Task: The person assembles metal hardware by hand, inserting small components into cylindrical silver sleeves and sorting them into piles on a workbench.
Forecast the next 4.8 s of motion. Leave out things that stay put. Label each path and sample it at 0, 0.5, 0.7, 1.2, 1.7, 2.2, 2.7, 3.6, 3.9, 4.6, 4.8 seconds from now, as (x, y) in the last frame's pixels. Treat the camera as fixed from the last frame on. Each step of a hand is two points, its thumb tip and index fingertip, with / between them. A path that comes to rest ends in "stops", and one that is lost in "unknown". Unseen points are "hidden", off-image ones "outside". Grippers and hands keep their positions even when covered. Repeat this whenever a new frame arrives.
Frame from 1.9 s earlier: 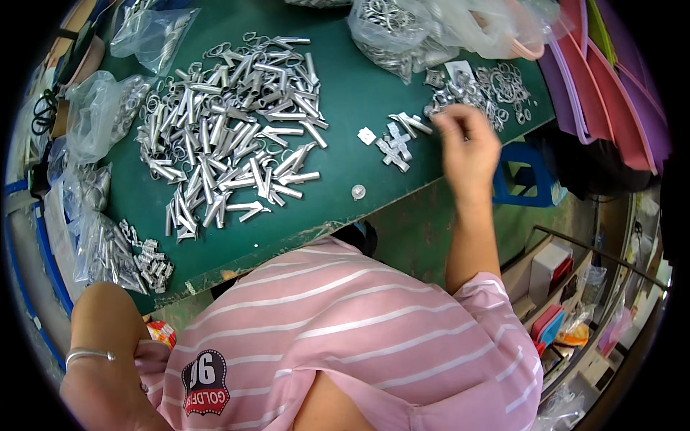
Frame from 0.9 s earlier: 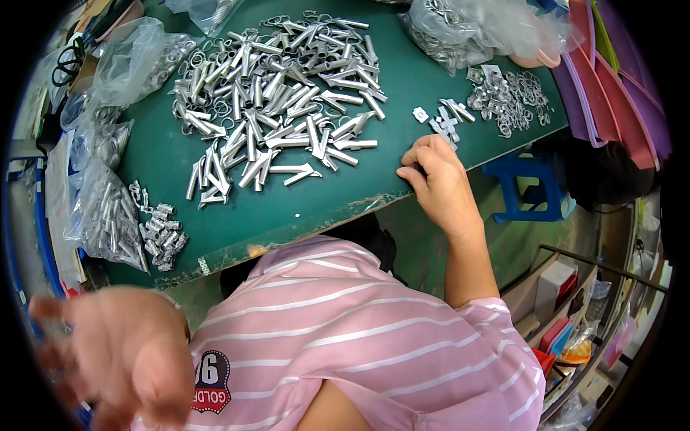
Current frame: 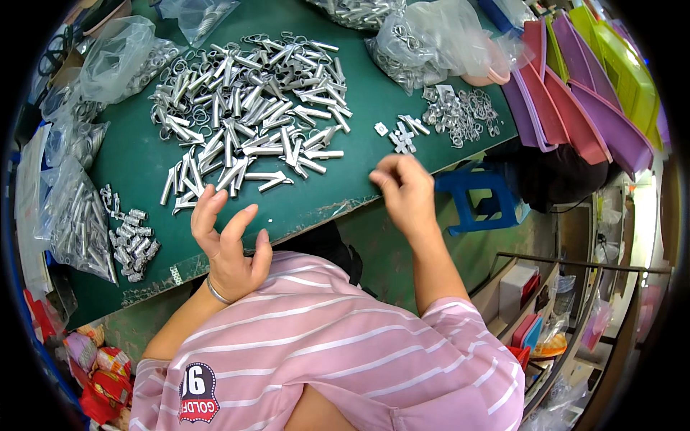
left hand: (254, 234)/(251, 209) (252, 235)/(252, 212) (252, 236)/(254, 214) (283, 258)/(297, 248) outside unknown
right hand: (380, 171)/(386, 165) (376, 134)/(382, 127) (413, 135)/(419, 128) (443, 140)/(446, 136) (443, 129)/(448, 127) (460, 132)/(461, 129) (431, 117)/(439, 115) (466, 108)/(463, 99) (429, 107)/(423, 98) (313, 143)/(316, 136) (310, 137)/(311, 133)

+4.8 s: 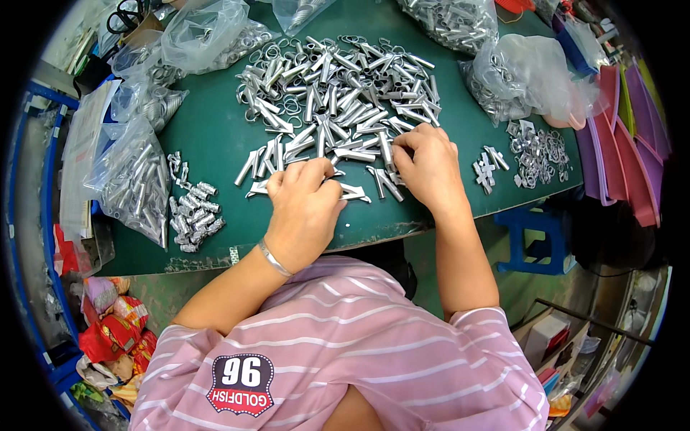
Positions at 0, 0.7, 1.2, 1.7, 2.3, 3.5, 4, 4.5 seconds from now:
bunch of small metal rings: hidden hidden hidden (339, 160) (314, 129) hidden hidden hidden
left hand: (338, 204)/(338, 195) (366, 188)/(372, 156) (361, 169)/(363, 140) (359, 164)/(345, 146) (313, 132)/(315, 121) (328, 63)/(327, 61) (340, 84)/(336, 85) (311, 113)/(311, 108)
right hand: (398, 150)/(399, 146) (391, 156)/(395, 148) (365, 161)/(369, 153) (401, 97)/(408, 91) (393, 75)/(390, 72) (406, 97)/(416, 93) (371, 104)/(373, 88) (358, 108)/(359, 97)

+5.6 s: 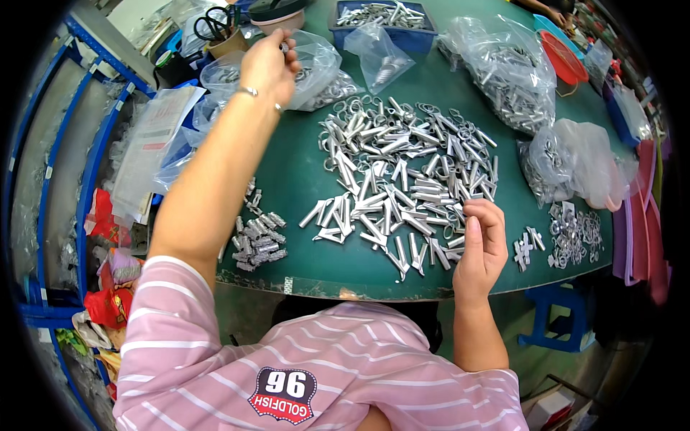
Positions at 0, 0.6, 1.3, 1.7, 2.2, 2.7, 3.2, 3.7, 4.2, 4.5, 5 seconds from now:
small silver metal piece: hidden hidden hidden hidden (444, 174) (440, 35) hidden hidden hidden hidden hidden
left hand: (289, 32)/(295, 38) (397, 225)/(403, 189) (383, 253)/(381, 227) (375, 281)/(384, 260) (376, 284)/(382, 265) (375, 283)/(381, 266) (379, 286)/(392, 255) stops
right hand: (471, 222)/(467, 211) (596, 362)/(566, 378) unknown

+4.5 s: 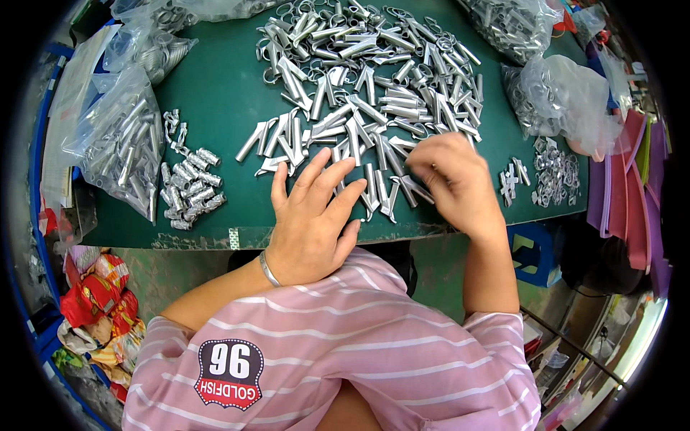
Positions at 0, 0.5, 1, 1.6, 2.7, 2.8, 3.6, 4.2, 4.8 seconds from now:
metal ring clamp: hidden hidden hidden (478, 142) (487, 163) (489, 166) hidden hidden hidden
right hand: (423, 159)/(424, 152) (424, 143)/(429, 134) (419, 147)/(428, 140) (482, 131)/(475, 129) (487, 151)/(482, 147) (485, 155)/(480, 151) (568, 76)/(561, 68) (555, 94)/(554, 91) (541, 74)/(542, 70)

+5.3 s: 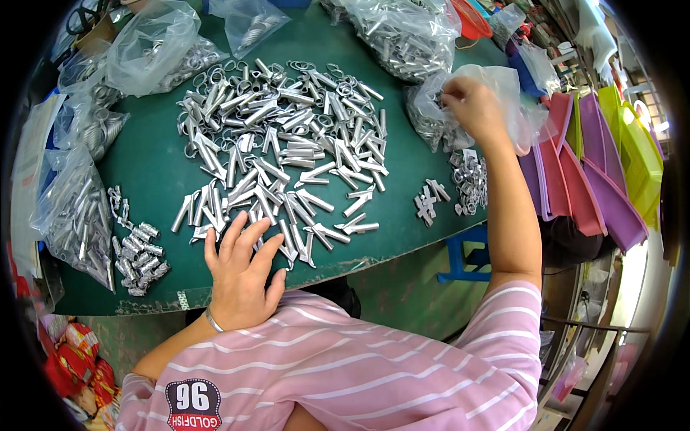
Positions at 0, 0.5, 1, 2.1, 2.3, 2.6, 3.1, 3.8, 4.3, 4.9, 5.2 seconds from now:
Y-shaped silver metal sleeve: (359, 226) (359, 226) (355, 210) (372, 247) (340, 252) (304, 264) (308, 257) (278, 249) (287, 247) (40, 134) hidden
left hand: (275, 277)/(278, 240) (275, 275)/(278, 239) (261, 243)/(271, 235) (428, 355)/(428, 342) (320, 248)/(322, 244) (303, 273)/(301, 258) (277, 251)/(273, 246) (276, 257)/(273, 241) (278, 257)/(277, 236) (37, 148)/(34, 143) (63, 201)/(47, 209)
right hand: (450, 91)/(447, 80) (445, 108)/(445, 93) (364, 214)/(364, 206) (400, 224)/(388, 226) (365, 230)/(353, 233) (306, 249)/(302, 242) (299, 261)/(304, 246) (309, 251)/(298, 236) (311, 252)/(318, 239) (334, 238)/(327, 239) (342, 238)/(335, 238)

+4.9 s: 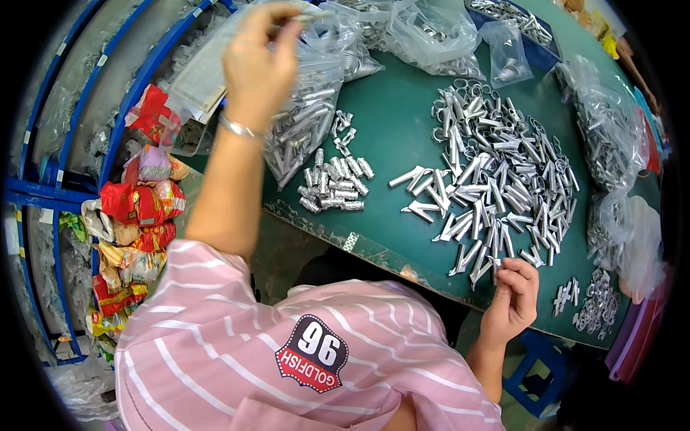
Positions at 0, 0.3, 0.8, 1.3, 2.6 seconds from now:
clear plastic bag of silver sleeves: (302, 116) (291, 116) (291, 105) stops
left hand: (304, 24)/(298, 18) (288, 86)/(257, 80) (260, 42)/(253, 41) (431, 214)/(448, 186) (450, 245)/(455, 215)
right hand: (503, 276)/(501, 273) (505, 280)/(504, 276) (492, 280)/(504, 265) (458, 240)/(470, 214) (498, 172)/(497, 163)

